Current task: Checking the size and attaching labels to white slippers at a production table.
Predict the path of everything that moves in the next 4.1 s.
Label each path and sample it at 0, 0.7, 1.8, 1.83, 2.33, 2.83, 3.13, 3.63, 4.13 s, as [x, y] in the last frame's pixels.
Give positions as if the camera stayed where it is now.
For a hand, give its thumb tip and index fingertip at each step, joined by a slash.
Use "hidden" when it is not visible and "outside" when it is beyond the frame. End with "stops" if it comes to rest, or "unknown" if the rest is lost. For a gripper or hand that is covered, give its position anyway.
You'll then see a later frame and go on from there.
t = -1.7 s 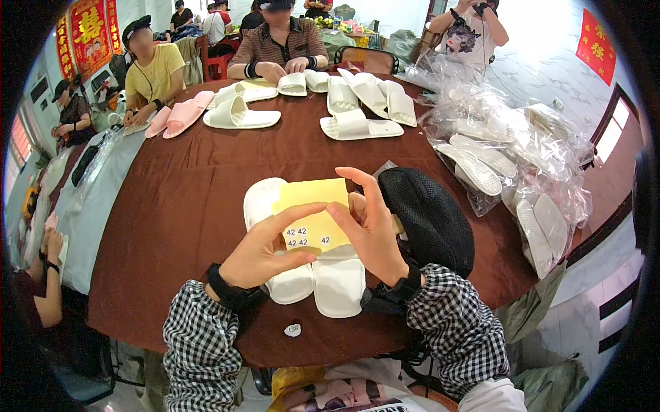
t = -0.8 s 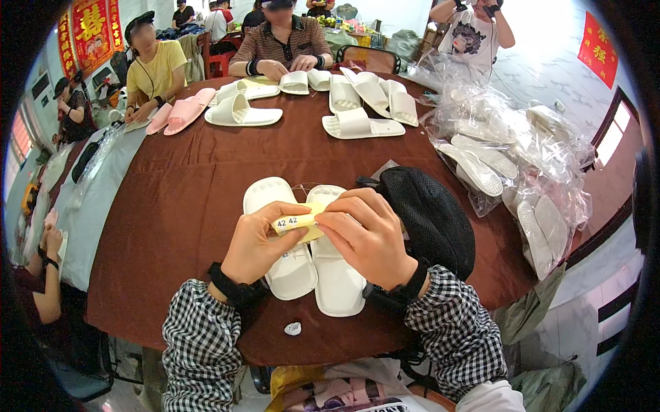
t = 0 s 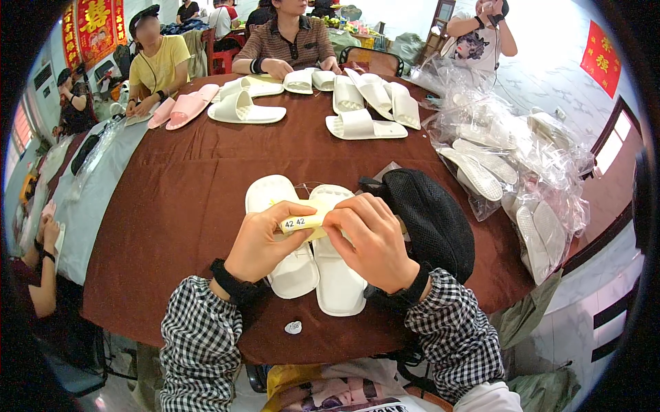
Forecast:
yellow size sticker sheets: [303, 221] [297, 211] [287, 208] stops
small size 42 sticker: [323, 221] [324, 238] [342, 265] [342, 265] [343, 262] [343, 264] [343, 264] [344, 266] hidden
left hand: [307, 232]/[310, 213] [289, 221]/[289, 203] [280, 213]/[288, 194] stops
right hand: [330, 229]/[336, 223] [331, 243]/[335, 233] [349, 264]/[349, 256] [349, 263]/[348, 256] [350, 259]/[351, 253] [350, 258]/[352, 251] [350, 259]/[354, 252] [364, 282]/[356, 266] [365, 285]/[348, 257]

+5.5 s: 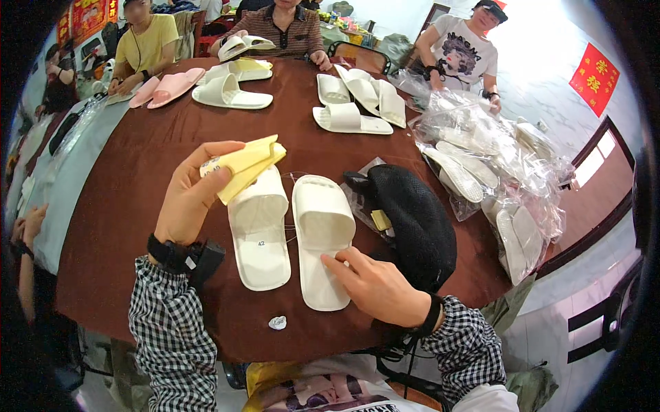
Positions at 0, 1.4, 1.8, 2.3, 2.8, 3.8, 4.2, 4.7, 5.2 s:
yellow size sticker sheets: [245, 167] [236, 170] [240, 187] [254, 187] [264, 188] [256, 164] [248, 163] [231, 154] [275, 218]
white slipper: [259, 228] [259, 228] [259, 228] [259, 228] [259, 228] [259, 228] [259, 228] [259, 228] [200, 213]
white slipper: [324, 241] [324, 241] [324, 241] [324, 241] [324, 241] [308, 212] [306, 212] [258, 205] [258, 191]
left hand: [229, 169]/[240, 149] [204, 164]/[228, 150] [230, 172]/[265, 177] [239, 169]/[271, 183] [245, 174]/[275, 186] [221, 157]/[259, 163] [219, 154]/[256, 157] [231, 185]/[241, 161] [274, 253]/[276, 219]
right hand: [350, 282]/[329, 258] [282, 221]/[278, 184] [269, 181]/[276, 171] [270, 186]/[282, 173] [276, 189]/[289, 174] [320, 261]/[323, 218] [319, 275]/[312, 222] [300, 276]/[281, 235] [314, 250]/[308, 227]

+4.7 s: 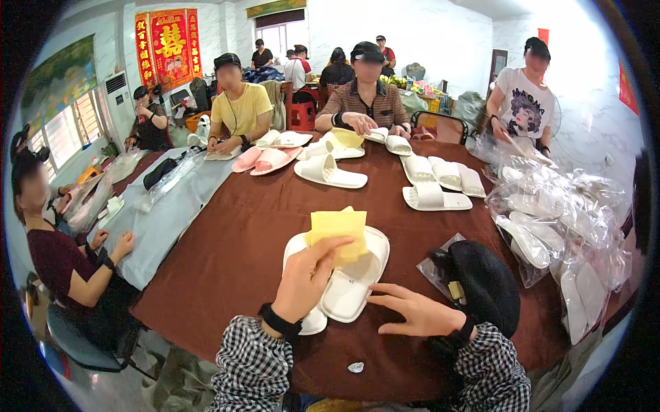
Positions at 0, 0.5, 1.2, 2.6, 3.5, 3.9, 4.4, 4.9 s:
yellow size sticker sheets: [338, 233] [367, 284] [216, 225] [336, 241] [340, 242] [342, 242] stops
white slipper: [302, 276] [304, 274] [194, 222] [125, 236] stops
white slipper: [356, 274] [354, 261] [228, 213] hidden hidden hidden hidden hidden
left hand: [337, 257]/[346, 239] [362, 313]/[367, 285] [210, 247]/[216, 230] [338, 252]/[344, 240] [343, 252]/[350, 241] stops
right hand: [382, 333]/[371, 299] [397, 313]/[394, 294] [392, 316]/[387, 297] [389, 320]/[381, 296] [394, 320]/[386, 296] [428, 291]/[424, 273] [507, 264]/[503, 257] [547, 266]/[548, 269]

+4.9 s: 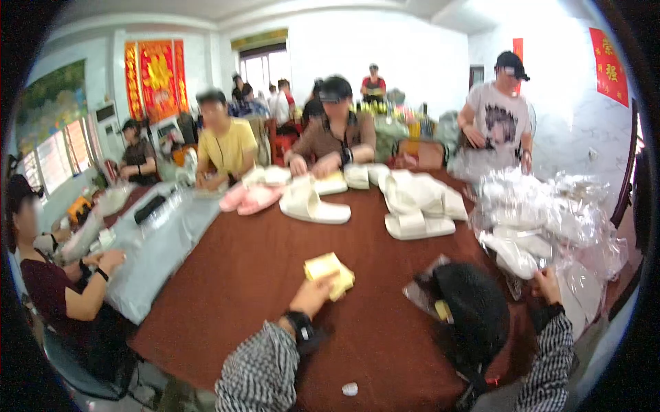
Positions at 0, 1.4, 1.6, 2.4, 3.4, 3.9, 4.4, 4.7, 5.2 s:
clear plastic bag: [518, 255] [535, 207] [532, 205] [515, 157] [516, 301] stops
white slipper: [510, 256] [525, 217] [522, 225] [480, 239] stops
white slipper: [528, 243] [552, 218] [544, 229] [493, 220] stops
right hand: [535, 270]/[537, 273] [574, 155]/[569, 153] [560, 142]/[553, 136] [562, 145]/[558, 134] [537, 363]/[531, 344] [518, 337]/[522, 311] [549, 306]/[553, 294] [550, 312]/[551, 300] [599, 297]/[613, 278]

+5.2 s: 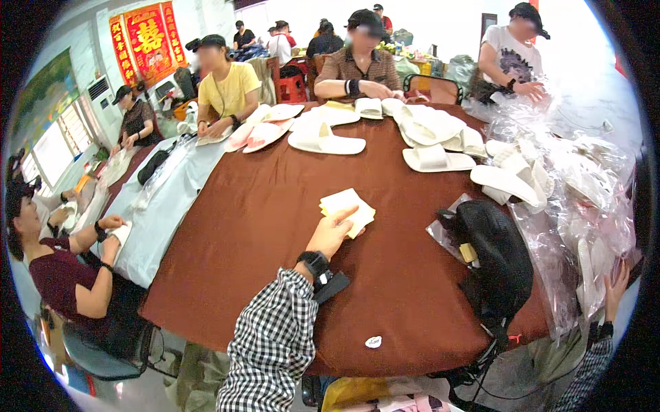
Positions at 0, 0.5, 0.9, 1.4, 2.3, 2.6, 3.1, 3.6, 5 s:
clear plastic bag: [596, 273] [582, 263] [587, 230] [563, 143] [588, 173] [601, 185] [577, 237] [592, 242] [575, 265]
white slipper: [588, 278] [573, 271] [573, 235] [558, 147] [519, 217] stops
white slipper: [603, 266] [592, 255] [586, 214] [569, 146] hidden hidden hidden hidden hidden
left hand: [352, 224]/[359, 208] [338, 221]/[345, 207] [343, 220]/[350, 206] [345, 222]/[351, 209] [348, 222]/[354, 209] [342, 221]/[347, 208] stops
right hand: [612, 275]/[626, 260] [594, 288]/[593, 285] [610, 208]/[609, 204] [577, 78]/[577, 76] [622, 131]/[619, 122] unknown

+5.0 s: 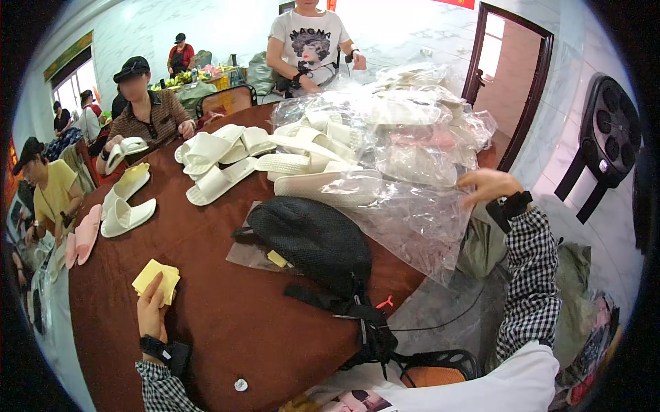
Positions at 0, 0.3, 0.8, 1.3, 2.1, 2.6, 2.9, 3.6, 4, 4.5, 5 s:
yellow size sticker sheets: [156, 281] [156, 282] [156, 283] [154, 284] [158, 282] [158, 282] [163, 280] [133, 296] [135, 298] [138, 300] [141, 302]
clear plastic bag: [407, 201] [395, 203] [399, 195] [389, 164] hidden hidden hidden hidden hidden hidden hidden
white slipper: [327, 187] [327, 187] [327, 187] [327, 187] [327, 187] [327, 187] [302, 172] [185, 231] [225, 339] stops
white slipper: hidden hidden hidden hidden hidden hidden hidden [148, 270] [171, 263] [174, 260] [177, 268]
left hand: [160, 290]/[161, 274] [159, 290]/[160, 274] [160, 291]/[161, 276] [160, 292]/[162, 276] [163, 291]/[163, 274] [163, 290]/[164, 274] [166, 291]/[166, 275] [117, 284]/[151, 262] [116, 287]/[152, 272] [141, 282]/[154, 273] [158, 288]/[166, 278]
right hand: [466, 205]/[454, 179] [418, 212]/[418, 180] [404, 203]/[401, 183] [377, 125]/[376, 127] [484, 190]/[470, 172] [316, 153]/[313, 145] [306, 159]/[309, 151] [204, 241]/[198, 226] [333, 217]/[328, 191] [397, 202]/[396, 197] [384, 167]/[387, 144]

